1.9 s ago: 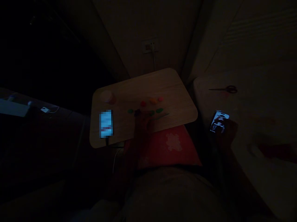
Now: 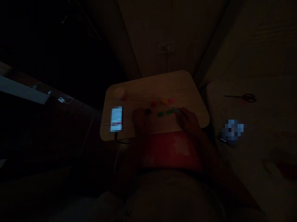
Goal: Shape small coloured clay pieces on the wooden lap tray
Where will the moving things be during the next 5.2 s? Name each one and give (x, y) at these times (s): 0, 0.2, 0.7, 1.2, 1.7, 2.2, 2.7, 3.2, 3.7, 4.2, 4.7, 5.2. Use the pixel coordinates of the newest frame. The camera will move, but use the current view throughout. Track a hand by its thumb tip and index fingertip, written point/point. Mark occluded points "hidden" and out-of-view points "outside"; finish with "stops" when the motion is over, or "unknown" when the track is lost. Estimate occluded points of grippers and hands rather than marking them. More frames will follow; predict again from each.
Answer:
light blue plastic sculpting tool: (179, 113) (178, 113) (178, 113) (178, 114) (181, 115) (175, 119) (178, 119) (182, 119) (178, 120) stops
small green clay piece: (140, 110) (140, 110) (139, 112) (142, 112) (164, 119) (165, 123) (165, 122) (165, 121) (165, 120) (165, 121) stops
left hand: (145, 115)/(145, 110) (141, 111)/(140, 106) (141, 112)/(140, 113) (145, 109)/(144, 113) (166, 118)/(166, 120) (170, 124)/(167, 123) (170, 123)/(171, 123) (169, 122)/(170, 122) (169, 120)/(168, 118) (170, 122)/(171, 120) (169, 121)/(169, 120) (171, 123)/(170, 120)
right hand: (179, 113)/(175, 114) (178, 113)/(174, 114) (178, 114)/(175, 114) (175, 115)/(174, 115) (174, 116)/(175, 120) (166, 123)/(169, 122) (169, 120)/(169, 121) (171, 120)/(171, 121) (170, 120)/(168, 118) (170, 121)/(168, 121) (170, 121)/(169, 121) (171, 120)/(170, 123)

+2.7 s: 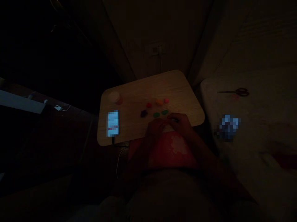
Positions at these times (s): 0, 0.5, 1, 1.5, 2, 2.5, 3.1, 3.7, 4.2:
right hand: (166, 120)/(166, 121) (167, 120)/(168, 121) (166, 120)/(165, 118) (167, 121)/(165, 121) (166, 121)/(166, 121) (167, 120)/(167, 123) (165, 123)/(166, 124) (168, 118)/(171, 125) (165, 122)/(166, 123)

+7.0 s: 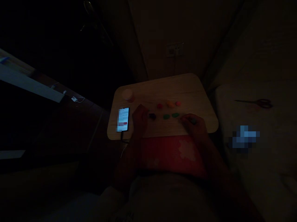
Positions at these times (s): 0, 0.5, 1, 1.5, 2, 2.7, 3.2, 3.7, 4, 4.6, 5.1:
light blue plastic sculpting tool: (191, 121) (189, 120) (190, 122) (188, 122) (188, 121) (187, 121) (185, 122) (186, 122) (187, 122) (182, 120) (186, 120)
small green clay piece: (146, 117) (146, 117) (146, 117) (146, 117) (146, 117) (146, 117) (145, 115) (146, 116) (145, 115) (171, 120) (173, 121)
left hand: (149, 108)/(149, 115) (122, 99)/(126, 96) (129, 90)/(125, 87) (125, 88)/(121, 85) (131, 93)/(131, 93) (144, 118)/(143, 117) (144, 117)/(147, 115) (147, 119)/(148, 116) (144, 117)/(146, 116) (175, 121)/(171, 119) (177, 123)/(177, 118)
right hand: (181, 119)/(181, 121) (180, 120)/(180, 121) (180, 120)/(179, 122) (180, 120)/(178, 121) (179, 119)/(177, 119) (179, 121)/(177, 122) (179, 121)/(176, 121) (179, 121)/(176, 122) (178, 121)/(176, 122) (171, 120)/(170, 121) (173, 120)/(172, 121)

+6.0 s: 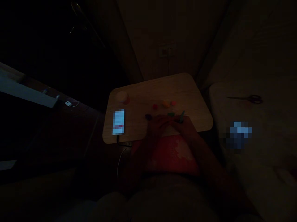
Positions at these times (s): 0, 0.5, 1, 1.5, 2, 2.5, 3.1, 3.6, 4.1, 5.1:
light blue plastic sculpting tool: (181, 117) (179, 115) (180, 115) (178, 117) (177, 117) (176, 118) (187, 110) (187, 112) stops
right hand: (166, 122)/(168, 123) (166, 121)/(166, 120) (166, 120)/(167, 121) (166, 122)/(168, 122) (166, 122)/(168, 123) (166, 121)/(169, 127) (189, 109)/(189, 109) (173, 119)/(171, 118) (167, 125)/(165, 123) (169, 123)/(167, 124)

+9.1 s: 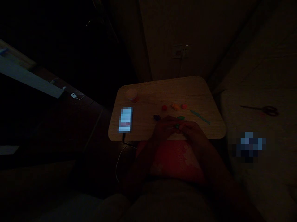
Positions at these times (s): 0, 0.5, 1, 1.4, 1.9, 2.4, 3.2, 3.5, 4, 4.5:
left hand: (180, 131)/(182, 124) (176, 125)/(179, 124) (178, 127)/(184, 121) (180, 129)/(184, 123) (179, 128)/(183, 124) (179, 127)/(180, 121) (179, 125)/(180, 122) (177, 127)/(180, 125) (178, 127)/(181, 123) (180, 131)/(183, 125)
right hand: (177, 127)/(177, 130) (177, 126)/(172, 128) (178, 124)/(175, 125) (178, 126)/(177, 127) (178, 126)/(174, 126) (175, 124)/(176, 128) (176, 124)/(173, 126) (175, 126)/(172, 126) (178, 126)/(175, 124) (177, 128)/(177, 128)

